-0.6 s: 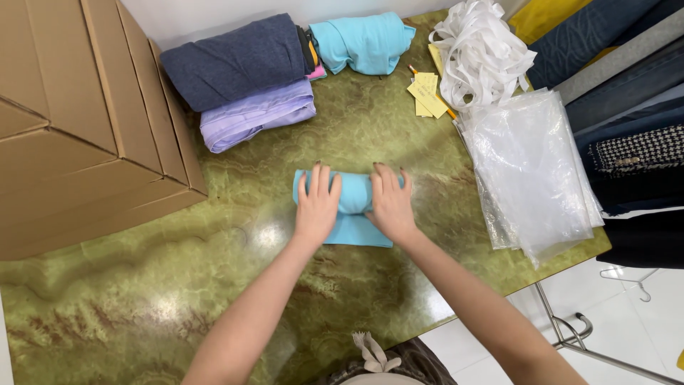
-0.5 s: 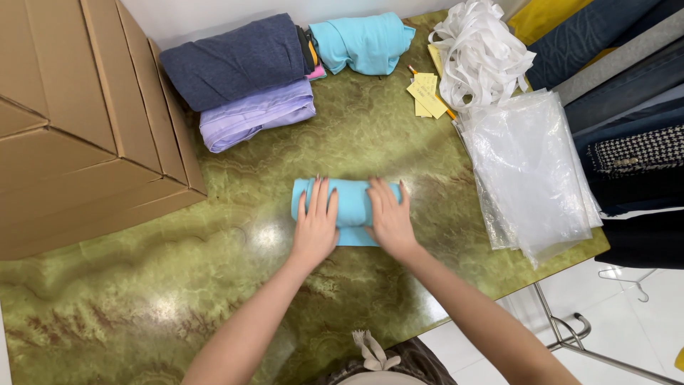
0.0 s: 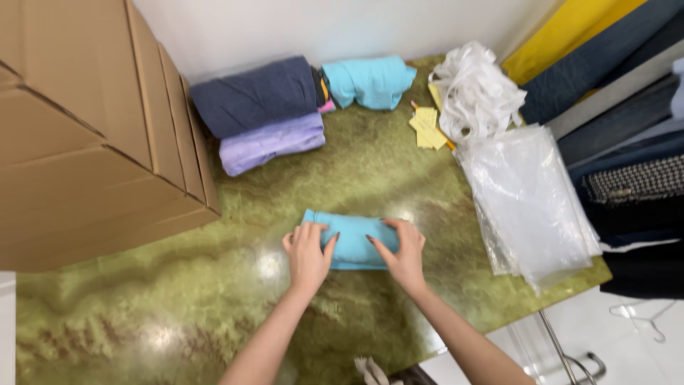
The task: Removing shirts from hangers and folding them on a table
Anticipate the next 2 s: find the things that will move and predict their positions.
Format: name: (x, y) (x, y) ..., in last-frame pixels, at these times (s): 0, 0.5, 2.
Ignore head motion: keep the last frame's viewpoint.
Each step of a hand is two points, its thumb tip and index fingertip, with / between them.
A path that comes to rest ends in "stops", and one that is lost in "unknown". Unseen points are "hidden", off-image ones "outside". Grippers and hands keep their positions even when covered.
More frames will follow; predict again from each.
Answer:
light blue rolled shirt: (353, 240) (357, 236) (374, 101)
left hand: (337, 237)/(327, 232) (339, 232)/(311, 233) (383, 145)/(366, 117)
right hand: (371, 241)/(383, 223) (380, 234)/(394, 225) (424, 124)/(440, 121)

